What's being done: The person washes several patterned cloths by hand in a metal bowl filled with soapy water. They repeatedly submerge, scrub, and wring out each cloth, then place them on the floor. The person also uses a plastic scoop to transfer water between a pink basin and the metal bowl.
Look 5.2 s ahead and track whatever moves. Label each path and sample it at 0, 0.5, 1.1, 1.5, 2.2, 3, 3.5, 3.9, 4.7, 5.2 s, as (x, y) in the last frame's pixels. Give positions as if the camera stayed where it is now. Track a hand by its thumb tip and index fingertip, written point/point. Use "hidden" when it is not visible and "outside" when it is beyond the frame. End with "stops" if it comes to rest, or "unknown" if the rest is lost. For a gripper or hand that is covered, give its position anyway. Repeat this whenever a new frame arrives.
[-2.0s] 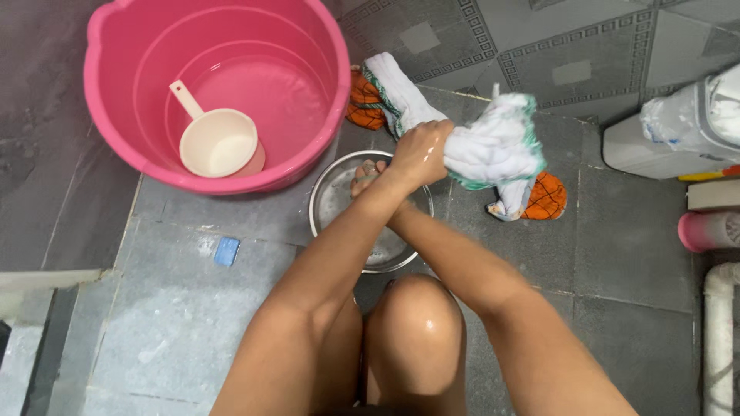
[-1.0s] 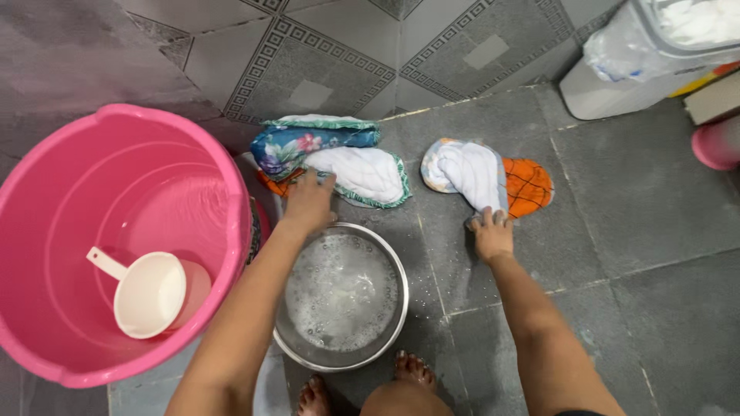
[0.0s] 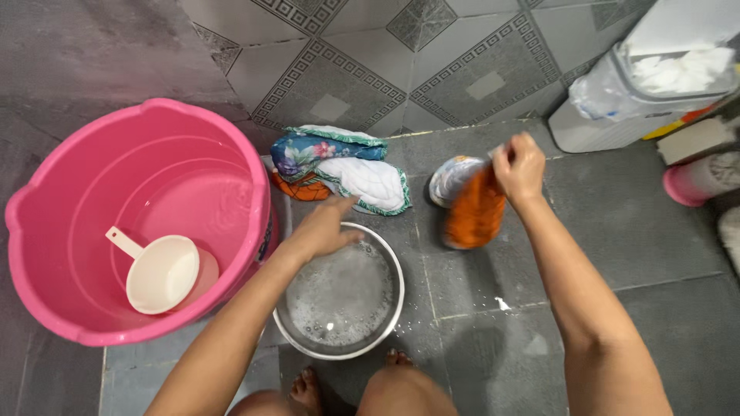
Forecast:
orange basketball-print cloth with white lining: (472, 200) (348, 272) (327, 280) (334, 294) (336, 274) (347, 282) (340, 293) (342, 292) (337, 268) (350, 282)
left hand: (362, 238)/(356, 192) (337, 224)/(328, 195) (349, 313)/(344, 264) (353, 304)/(343, 267) (330, 262)/(314, 255) (333, 274)/(345, 268) (344, 292)/(334, 277) (330, 278)/(322, 264) (326, 267)/(321, 255) (347, 294)/(338, 269)
right hand: (500, 146)/(510, 154) (417, 153)/(412, 159) (356, 288)/(349, 260) (353, 281)/(361, 255) (355, 252)/(372, 232) (312, 289)/(323, 271) (344, 283)/(349, 254) (360, 263)/(364, 253) (369, 269)/(377, 249) (376, 309)/(359, 270)

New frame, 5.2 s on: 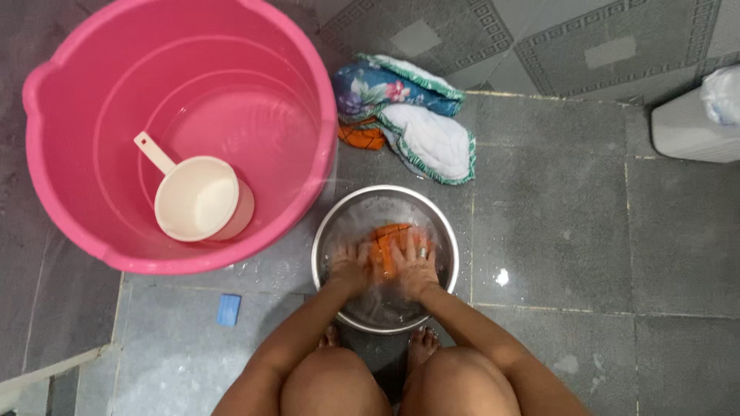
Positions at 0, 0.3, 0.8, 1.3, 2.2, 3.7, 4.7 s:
orange basketball-print cloth with white lining: (390, 252) (386, 257) (410, 219) (384, 276) (390, 273) (418, 277) (431, 280)
left hand: (374, 256)/(370, 228) (366, 260)/(370, 234) (361, 209)/(362, 179) (364, 256)/(368, 251) (358, 221)/(373, 228) (419, 227)/(422, 173) (359, 193)/(476, 67)
right hand: (403, 278)/(393, 235) (397, 276)/(419, 225) (450, 239)/(460, 171) (400, 287)/(419, 249) (357, 245)/(367, 236) (397, 187)/(395, 169) (464, 268)/(365, 244)

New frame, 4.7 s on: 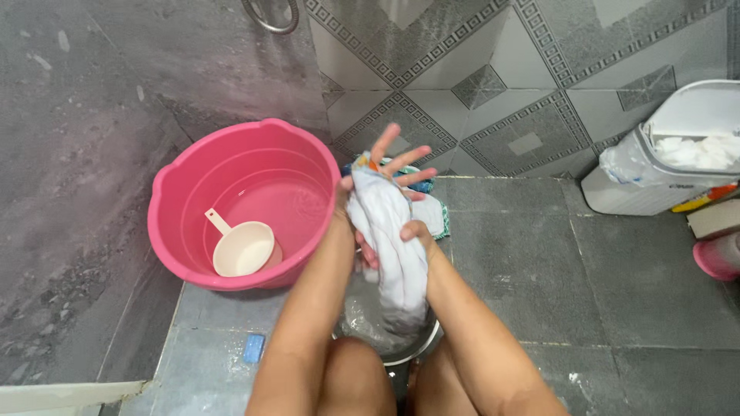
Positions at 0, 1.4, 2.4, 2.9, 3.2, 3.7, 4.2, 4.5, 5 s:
orange basketball-print cloth with white lining: (390, 237) (435, 202) (423, 200) (396, 216) (397, 198) (463, 180) (480, 214) (478, 232) (429, 168)
left hand: (349, 182)/(387, 140) (412, 252)/(383, 185) (414, 256)/(427, 224) (381, 203)/(384, 194) (410, 199)/(411, 196) (441, 223)/(428, 198) (431, 236)/(427, 212) (433, 246)/(432, 226) (397, 160)/(402, 128)
right hand: (408, 235)/(358, 235) (427, 188)/(440, 182) (468, 234)/(423, 221) (475, 197)/(455, 193) (385, 262)/(390, 262) (369, 267)/(374, 259) (359, 256)/(370, 252) (375, 270)/(376, 261) (427, 306)/(447, 282)

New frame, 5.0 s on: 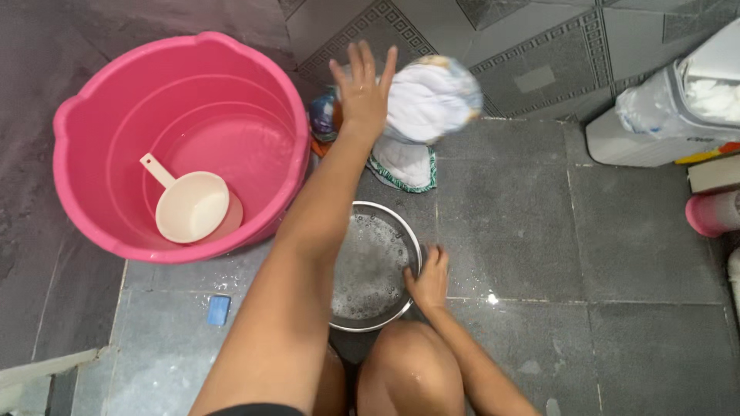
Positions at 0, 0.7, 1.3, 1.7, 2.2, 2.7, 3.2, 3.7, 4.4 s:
orange basketball-print cloth with white lining: (419, 102) (402, 147) stops
metal bowl: (361, 266) (367, 263) (418, 261) (471, 291) (493, 307) (530, 353) (511, 305) (421, 246) (352, 260)
left hand: (380, 95)/(389, 50) (308, 260)/(305, 252) (388, 237)/(386, 225) (489, 257)/(495, 244) (544, 323)/(547, 315) outside (564, 338)/(602, 326) (378, 227)/(373, 208) (309, 255)/(305, 237)
right hand: (407, 269)/(430, 243) (414, 277)/(421, 270) (455, 300)/(460, 298) (480, 333)/(483, 334) (486, 350)/(488, 349) (491, 337)/(492, 335) (497, 332)/(497, 328) (461, 286)/(471, 285) (411, 269)/(420, 261)

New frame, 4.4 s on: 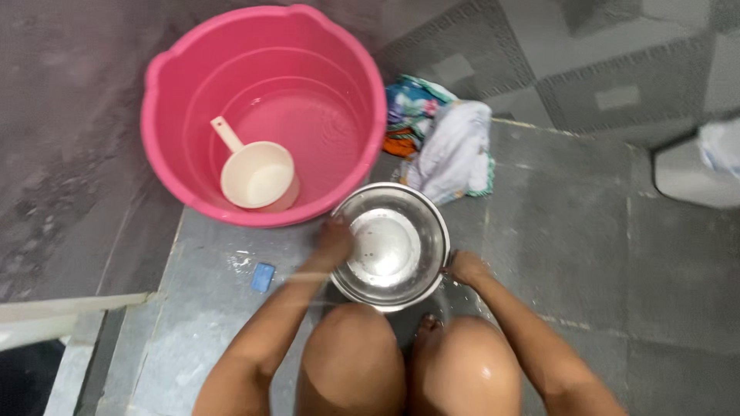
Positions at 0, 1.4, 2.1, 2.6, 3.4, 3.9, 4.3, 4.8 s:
white plastic scoop: (258, 174) (294, 184) (245, 121) (269, 126) (302, 144) (301, 164) (318, 165) (347, 191)
pink plastic basin: (264, 116) (262, 125) (263, 125) (268, 131) (265, 149) (236, 135) (255, 143) (256, 140)
left hand: (347, 236)/(345, 218) (263, 173)/(257, 172) (239, 151)/(232, 150) (258, 153)/(254, 154) (293, 183)/(280, 167) (299, 195)/(294, 192) (314, 196)/(312, 200) (330, 228)/(319, 220)
right hand: (442, 264)/(453, 258) (313, 183)/(329, 179) (323, 175)/(347, 125) (338, 190)/(352, 172) (361, 226)/(368, 219) (336, 215)/(342, 207) (341, 225)/(349, 220) (346, 216)/(341, 212)

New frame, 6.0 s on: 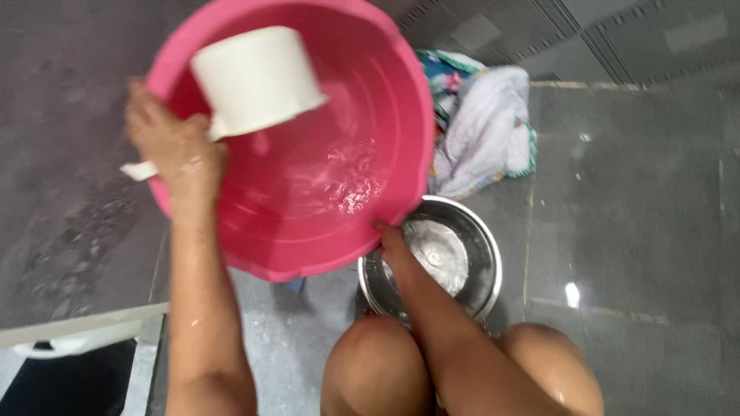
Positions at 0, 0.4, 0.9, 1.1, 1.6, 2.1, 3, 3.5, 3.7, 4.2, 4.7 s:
white plastic scoop: (257, 81) (282, 67) (279, 73) (280, 83) (305, 95) (348, 112) (411, 184) (415, 187) (394, 173) (243, 88) (270, 101)
pink plastic basin: (289, 139) (316, 125) (321, 135) (323, 133) (334, 131) (348, 116) (361, 103) (359, 93) (354, 81) (301, 132) (301, 106)
left hand: (192, 139)/(193, 134) (214, 104)/(213, 101) (214, 110)/(206, 101) (214, 104)/(203, 95) (243, 129)/(235, 121) (286, 149)/(274, 141) (341, 229)/(324, 213) (343, 234)/(323, 217) (315, 212)/(297, 197) (196, 125)/(188, 107) (235, 134)/(232, 128)
right hand: (372, 219)/(373, 215) (376, 213)/(376, 212) (377, 212)/(382, 207) (377, 208)/(379, 203) (374, 207)/(368, 202) (378, 206)/(370, 203) (360, 207)/(353, 198) (345, 197)/(341, 182) (364, 192)/(361, 186) (389, 195)/(387, 185) (372, 176)/(388, 166)

